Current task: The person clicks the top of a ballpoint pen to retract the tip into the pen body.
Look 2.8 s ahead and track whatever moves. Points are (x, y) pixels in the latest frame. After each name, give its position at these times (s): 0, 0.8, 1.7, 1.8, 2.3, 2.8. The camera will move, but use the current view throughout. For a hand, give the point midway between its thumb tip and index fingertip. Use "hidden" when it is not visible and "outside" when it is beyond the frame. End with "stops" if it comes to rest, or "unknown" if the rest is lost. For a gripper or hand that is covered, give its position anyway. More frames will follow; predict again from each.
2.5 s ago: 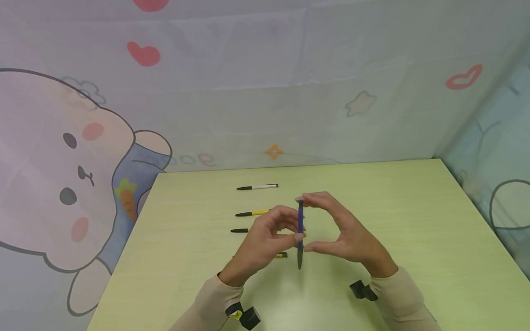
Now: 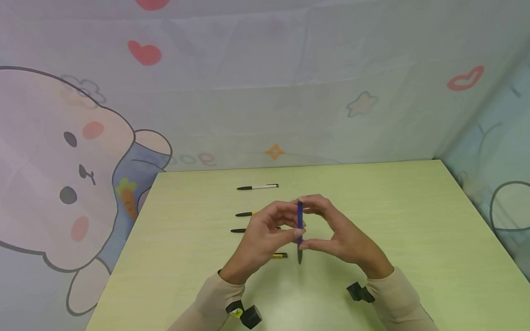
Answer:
blue ballpoint pen: (300, 232) (281, 214) (265, 195) (264, 193) (261, 191) (258, 194)
left hand: (298, 218) (280, 204) (266, 187) (266, 185) (264, 185) (263, 189)
right hand: (296, 219) (312, 215) (332, 215) (334, 215) (343, 217) (354, 221)

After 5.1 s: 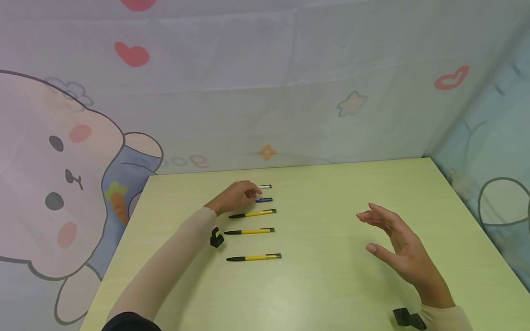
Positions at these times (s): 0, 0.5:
left hand: (257, 196) (261, 206)

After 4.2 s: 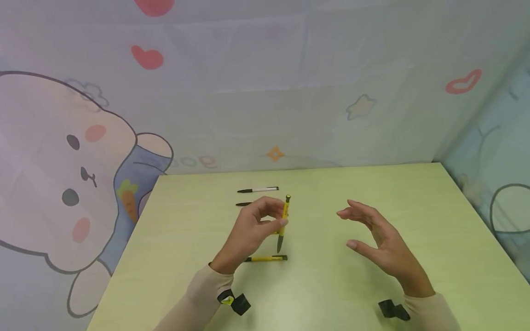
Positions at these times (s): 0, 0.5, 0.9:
yellow ballpoint pen: (283, 223) (291, 229) (297, 232)
left hand: (284, 211) (289, 215) (295, 219)
right hand: (343, 219) (333, 218) (320, 220)

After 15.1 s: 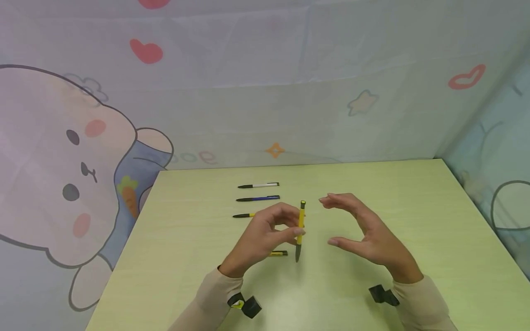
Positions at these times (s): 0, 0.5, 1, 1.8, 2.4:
right hand: (323, 215) (315, 215) (309, 215) (301, 213) (299, 211)

